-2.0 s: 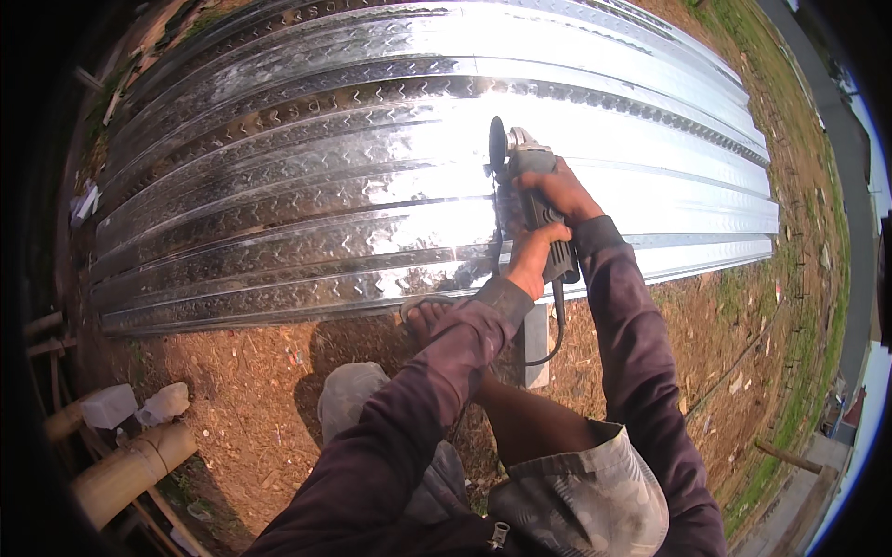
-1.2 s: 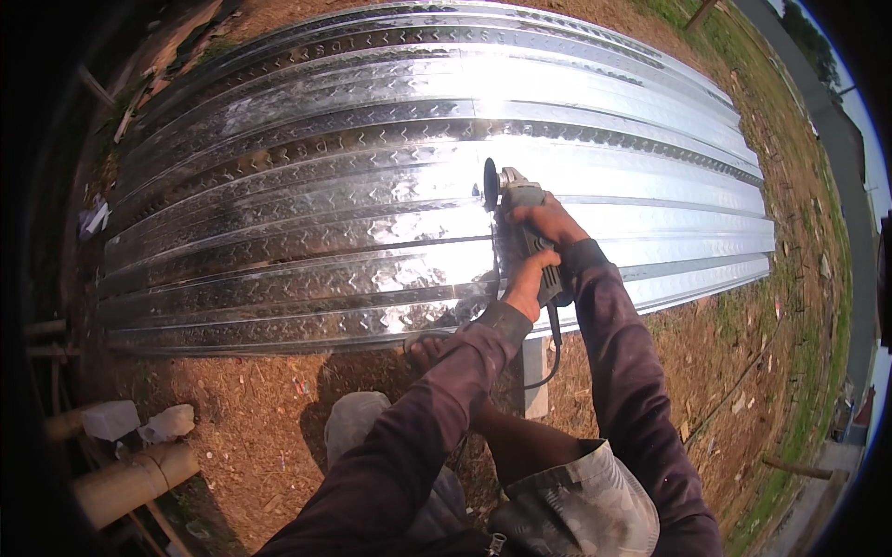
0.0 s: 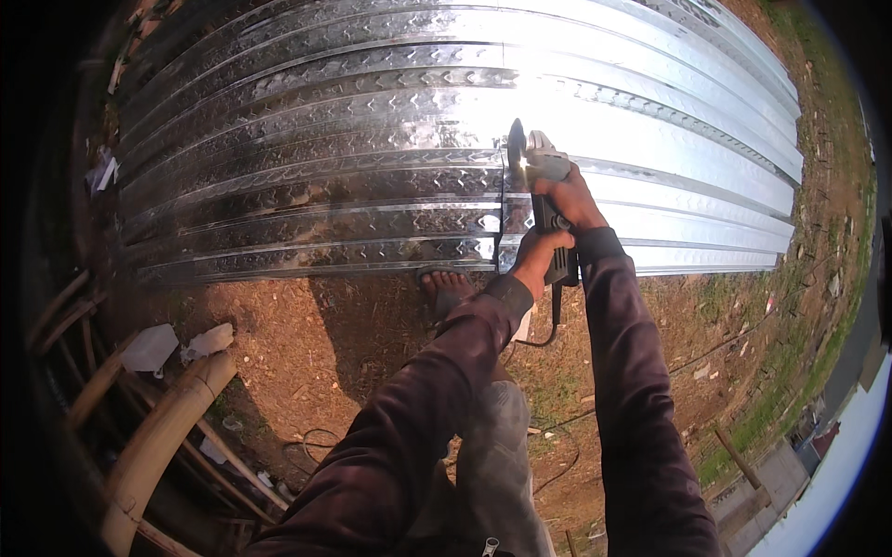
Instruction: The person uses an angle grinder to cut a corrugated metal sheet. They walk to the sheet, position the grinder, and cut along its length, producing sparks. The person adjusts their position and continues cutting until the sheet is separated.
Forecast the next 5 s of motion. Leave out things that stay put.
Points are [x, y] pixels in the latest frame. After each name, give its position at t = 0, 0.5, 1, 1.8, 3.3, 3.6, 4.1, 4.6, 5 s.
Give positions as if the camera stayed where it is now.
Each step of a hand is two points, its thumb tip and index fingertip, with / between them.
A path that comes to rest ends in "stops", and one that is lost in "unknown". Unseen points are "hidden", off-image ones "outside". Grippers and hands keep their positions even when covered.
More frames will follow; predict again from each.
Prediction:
grey corded angle grinder: [548, 198] [546, 197] [546, 194] [545, 188] [544, 184] [545, 185] [543, 179] stops
left hand: [570, 238]/[568, 233] [571, 221]/[570, 219] [570, 216]/[572, 218] [571, 214]/[573, 215] [566, 206]/[574, 212] [567, 207]/[573, 210] [564, 203]/[572, 209] stops

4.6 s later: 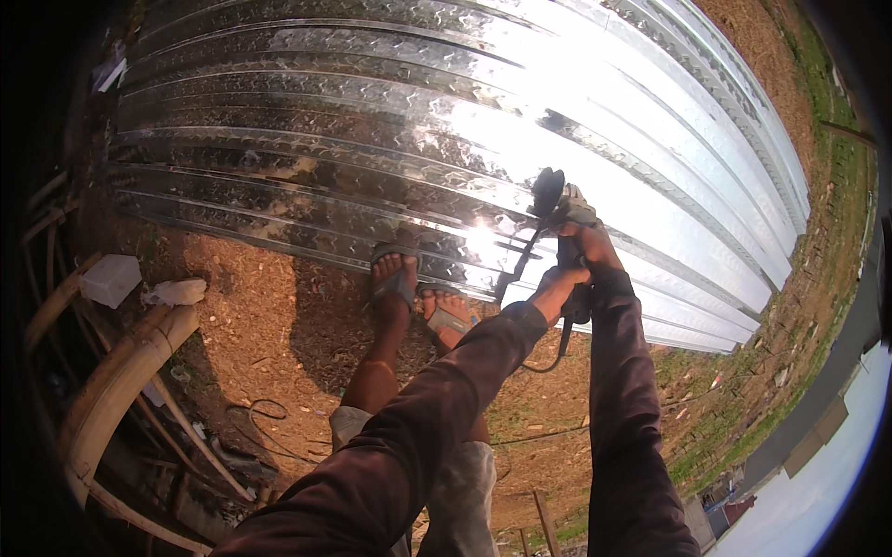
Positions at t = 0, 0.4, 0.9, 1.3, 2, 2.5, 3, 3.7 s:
grey corded angle grinder: [571, 241] [573, 238] [577, 227] [579, 222] [580, 221] [580, 219] [582, 213] [583, 207]
left hand: [584, 272]/[590, 277] [589, 268]/[591, 270] [594, 260]/[595, 261] [596, 255]/[598, 258] [597, 260]/[595, 259] [597, 257]/[598, 257] [597, 248]/[600, 251] [600, 243]/[602, 245]
right hand: [564, 229]/[560, 221] [567, 222]/[566, 217] [575, 211]/[571, 210] [578, 208]/[571, 205] [577, 208]/[573, 203] [575, 205]/[574, 200] [578, 200]/[574, 197] [578, 195]/[578, 189]

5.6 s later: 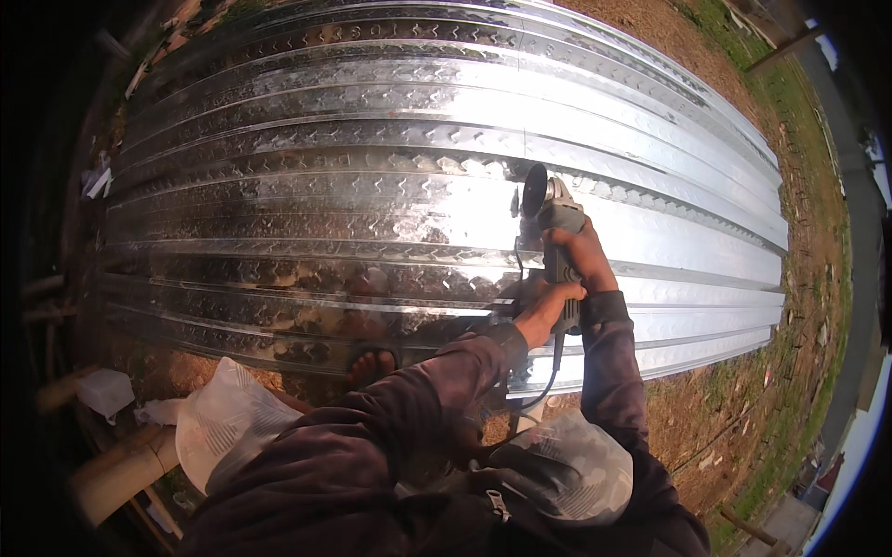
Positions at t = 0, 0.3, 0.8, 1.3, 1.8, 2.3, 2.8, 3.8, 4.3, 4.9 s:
grey corded angle grinder: [556, 248] [555, 237] [553, 231] [552, 231] [553, 231] [552, 231] [555, 231] stops
left hand: [581, 291]/[580, 292] [577, 277]/[577, 279] [574, 271]/[578, 273] [576, 267]/[579, 270] [576, 269]/[579, 272] [574, 265]/[577, 273] [577, 268]/[580, 272] [576, 266]/[578, 271] [577, 268]/[579, 270] [579, 263]/[580, 262]
right hand: [548, 232]/[560, 213] [545, 222]/[560, 207] [538, 220]/[552, 204] [546, 217]/[545, 207] [545, 217]/[546, 207] [543, 218]/[548, 207] [543, 220]/[553, 206] [545, 218]/[543, 208] [546, 216]/[555, 198] [547, 208]/[559, 191]

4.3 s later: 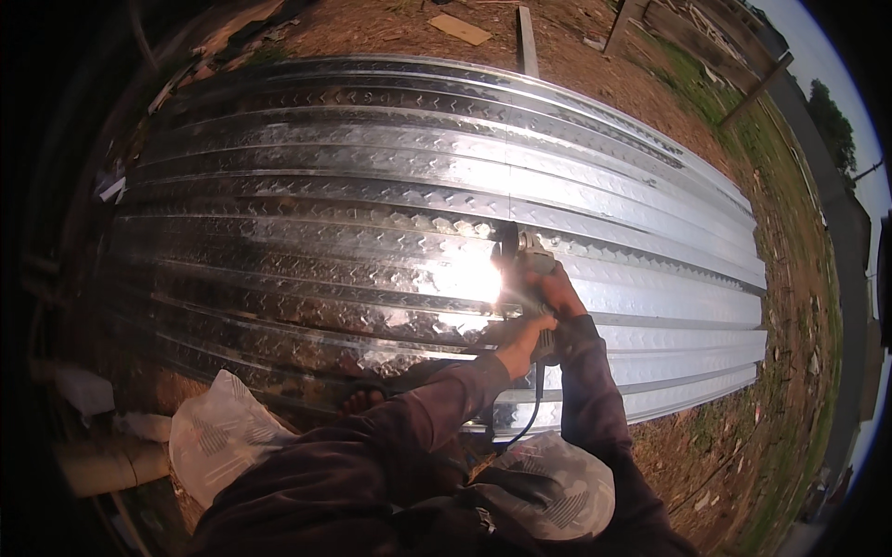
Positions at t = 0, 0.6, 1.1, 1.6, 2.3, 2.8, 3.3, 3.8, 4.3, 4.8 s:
grey corded angle grinder: [534, 290] [532, 283] [533, 283] [532, 277] [535, 275] [534, 275] [534, 272] [534, 260] [534, 253] [538, 241]
left hand: [551, 321]/[554, 323] [553, 315]/[554, 315] [552, 317]/[553, 319] [550, 313]/[551, 311] [554, 310]/[555, 310] [553, 310]/[553, 309] [553, 306]/[553, 306] [553, 294]/[554, 294] [554, 284]/[553, 285] [553, 273]/[554, 272]
right hand: [523, 277]/[531, 262] [523, 268]/[535, 253] [523, 270]/[533, 254] [521, 264]/[534, 248] [527, 264]/[533, 249] [525, 262]/[534, 248] [525, 259]/[531, 245] [524, 249]/[536, 235] [528, 238]/[535, 228] [527, 228]/[542, 218]

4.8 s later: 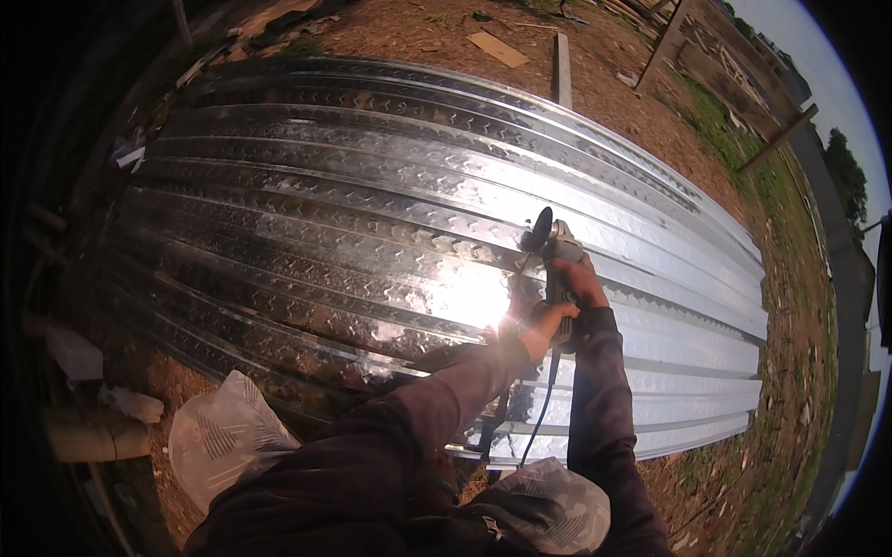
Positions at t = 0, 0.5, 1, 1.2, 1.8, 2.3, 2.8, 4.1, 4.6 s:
grey corded angle grinder: [560, 277] [561, 277] [559, 271] [561, 267] [558, 263] [561, 259] [562, 252] [563, 245] [562, 244]
left hand: [571, 311]/[571, 310] [570, 310]/[570, 309] [568, 306]/[569, 306] [574, 299]/[574, 300] [573, 295]/[573, 295] [576, 290]/[576, 291] [579, 282]/[579, 283] [581, 271]/[581, 274] [579, 270]/[580, 272]
right hand: [552, 263]/[566, 254] [552, 262]/[565, 253] [551, 258]/[553, 247] [555, 255]/[558, 245] [552, 249]/[560, 240] [554, 246]/[561, 237] [557, 240]/[567, 234] [559, 231]/[556, 226] [559, 230]/[552, 227]

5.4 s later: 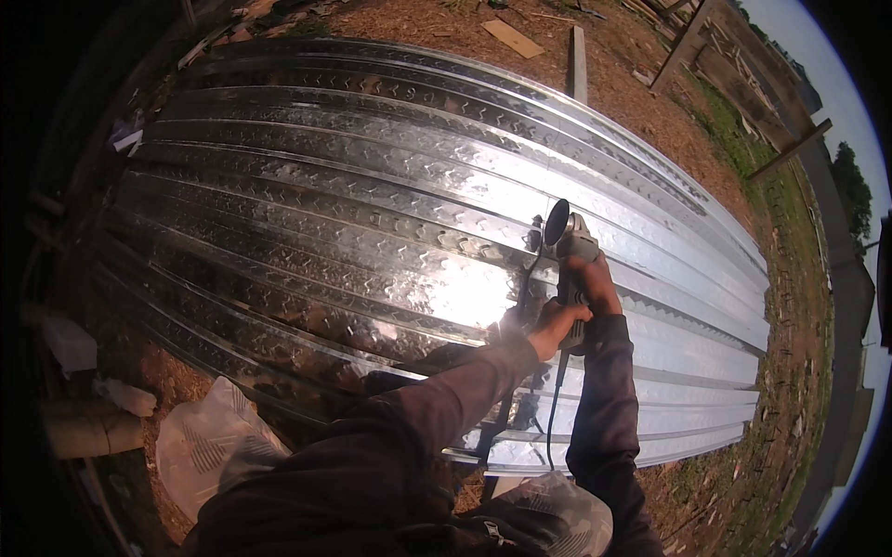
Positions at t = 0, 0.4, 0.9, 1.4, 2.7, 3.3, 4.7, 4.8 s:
grey corded angle grinder: [571, 273] [570, 275] [568, 270] [585, 267] [651, 437] [642, 283] [589, 224] [584, 222]
left hand: [586, 313]/[585, 313] [580, 316]/[576, 319] [575, 315]/[572, 314] [596, 315]/[594, 307] [685, 518]/[654, 504] [689, 352]/[636, 355] [615, 242]/[613, 251] [613, 241]/[610, 251]
right hand: [569, 260]/[570, 249] [564, 262]/[573, 249] [565, 259]/[562, 247] [580, 256]/[583, 245] [653, 405]/[632, 407] [637, 256]/[623, 265] [582, 214]/[579, 224] [579, 210]/[575, 221]

